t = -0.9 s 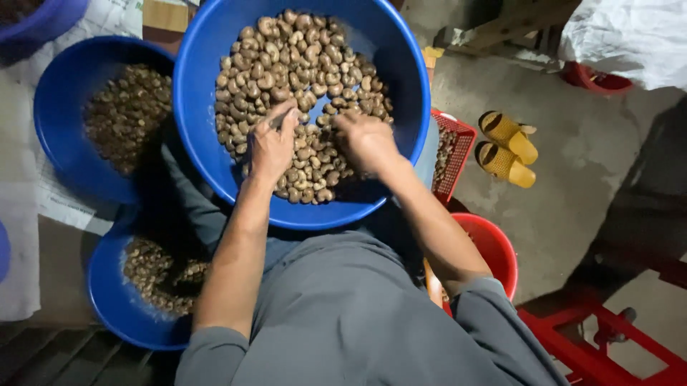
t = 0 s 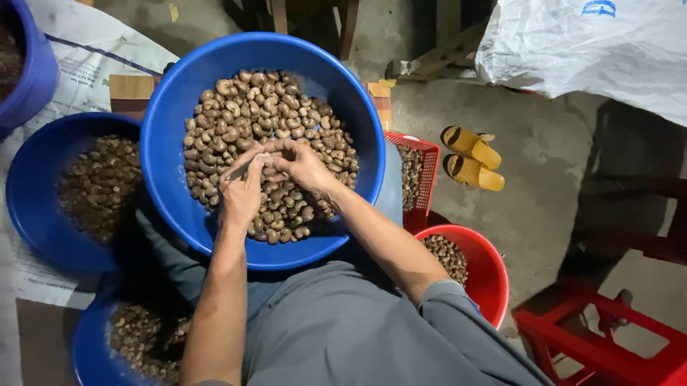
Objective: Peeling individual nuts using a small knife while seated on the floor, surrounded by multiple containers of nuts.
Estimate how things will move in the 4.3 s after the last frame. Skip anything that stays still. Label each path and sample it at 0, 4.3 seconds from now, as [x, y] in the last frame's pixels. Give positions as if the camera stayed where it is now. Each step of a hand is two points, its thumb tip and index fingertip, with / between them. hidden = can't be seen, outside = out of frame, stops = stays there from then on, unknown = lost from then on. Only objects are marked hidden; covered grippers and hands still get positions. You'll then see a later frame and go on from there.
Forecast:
small knife: [238, 172] [263, 166]
left hand: [261, 158]/[263, 151] [277, 162]/[278, 159]
right hand: [271, 159]/[266, 147] outside

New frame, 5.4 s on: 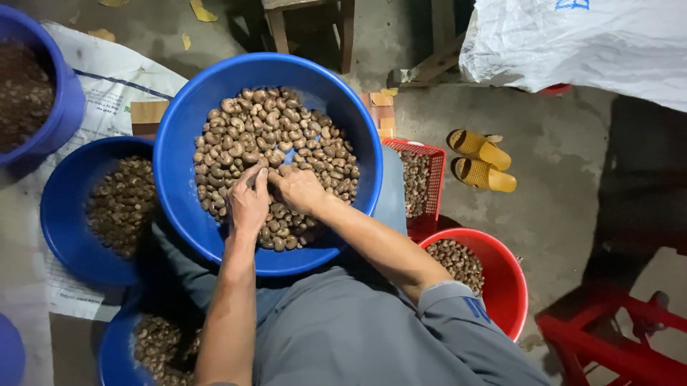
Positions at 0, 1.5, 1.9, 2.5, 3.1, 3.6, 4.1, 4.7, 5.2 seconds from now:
small knife: [252, 179] [231, 183] [234, 182] [230, 182] [228, 182] [230, 183] [227, 186] [247, 183] [251, 180]
left hand: [263, 172]/[264, 168] [252, 167]/[257, 163] [253, 168]/[259, 163] [253, 169]/[259, 163] [249, 169]/[254, 162] [252, 167]/[258, 160] [252, 169]/[260, 162] [264, 172]/[268, 168] [263, 171]/[264, 166]
right hand: [282, 186]/[272, 177] [269, 171]/[267, 160] [268, 175]/[268, 167] [271, 172]/[271, 164] [263, 178]/[264, 163] [268, 174]/[270, 161] [282, 168]/[280, 153] [412, 167]/[421, 158] [303, 175]/[290, 169]

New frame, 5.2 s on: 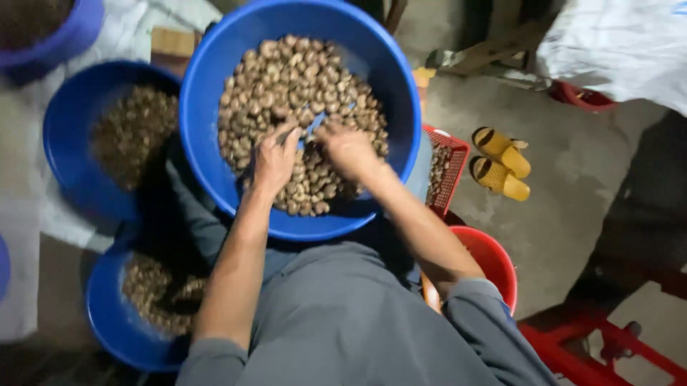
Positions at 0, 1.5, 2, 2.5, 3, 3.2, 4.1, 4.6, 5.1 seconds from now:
small knife: [282, 137] [263, 139] stops
right hand: [334, 144]/[321, 135] [302, 141]/[306, 124] [303, 142]/[309, 122] [305, 139]/[315, 128] [303, 141]/[321, 134] [303, 140]/[321, 135] [303, 140]/[309, 127] [307, 135]/[308, 124] [310, 137]/[308, 119]

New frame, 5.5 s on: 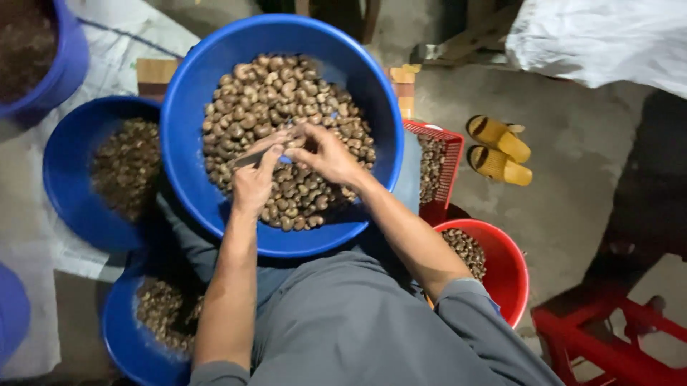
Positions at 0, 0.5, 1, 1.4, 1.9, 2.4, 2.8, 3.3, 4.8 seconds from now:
small knife: [249, 160] [249, 159] [256, 159] [266, 183] [266, 193] [273, 183] [275, 179] [274, 176] [267, 165]
brown cashew nut: hidden hidden hidden hidden hidden [318, 156] [311, 163] [311, 168] hidden
left hand: [280, 148]/[284, 143] [278, 147]/[283, 142] [280, 145]/[284, 140] [294, 172]/[297, 167] [287, 179]/[289, 172] [296, 169]/[302, 159] [301, 167]/[306, 158] [299, 170]/[306, 161] [289, 154]/[295, 148]
right hand: [290, 154]/[291, 138] [286, 156]/[293, 148] [429, 144]/[438, 132] [425, 140]/[429, 126] [322, 162]/[314, 155] [325, 159]/[317, 149] [317, 166]/[311, 152] [314, 176]/[313, 161] [399, 139]/[399, 129]

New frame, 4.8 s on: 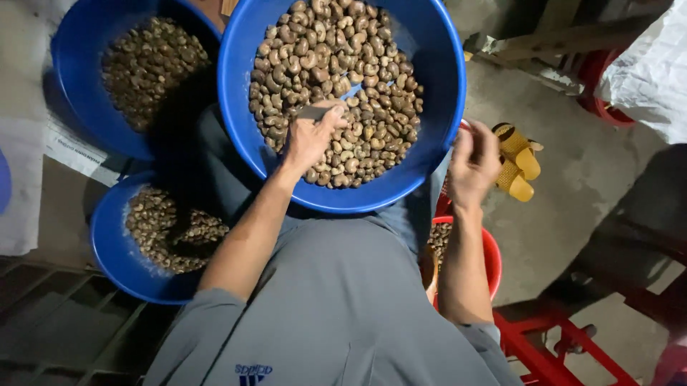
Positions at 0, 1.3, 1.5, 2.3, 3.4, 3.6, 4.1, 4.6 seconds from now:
right hand: [462, 129]/[467, 119] [349, 126]/[353, 107] [350, 121]/[355, 106] [341, 127]/[354, 108] [352, 115]/[348, 103] [354, 112]/[351, 96] [347, 121]/[349, 100] [375, 116]/[386, 99]

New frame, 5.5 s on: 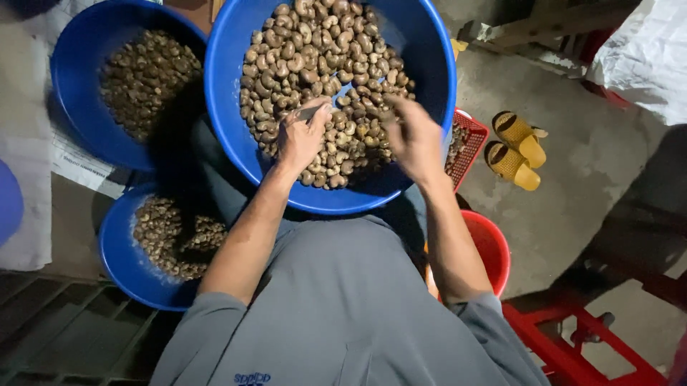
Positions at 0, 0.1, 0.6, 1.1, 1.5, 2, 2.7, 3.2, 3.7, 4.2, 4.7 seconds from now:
small knife: [308, 114] [310, 112] [303, 114] [306, 117] [299, 114] [298, 115] [298, 113] [296, 114] stops
brown cashew nut: hidden hidden [341, 106] [341, 109] [337, 106] [337, 108] [338, 109] [336, 108] [338, 96] [350, 94] hidden
right hand: [389, 122]/[387, 101] [360, 125]/[354, 103] [341, 113]/[342, 107] [340, 111]/[340, 95] [336, 116]/[338, 96] [331, 117]/[340, 98] [328, 117]/[341, 100] [326, 117]/[341, 104] [339, 99]/[335, 94] [354, 99]/[355, 92] [481, 136]/[489, 136]

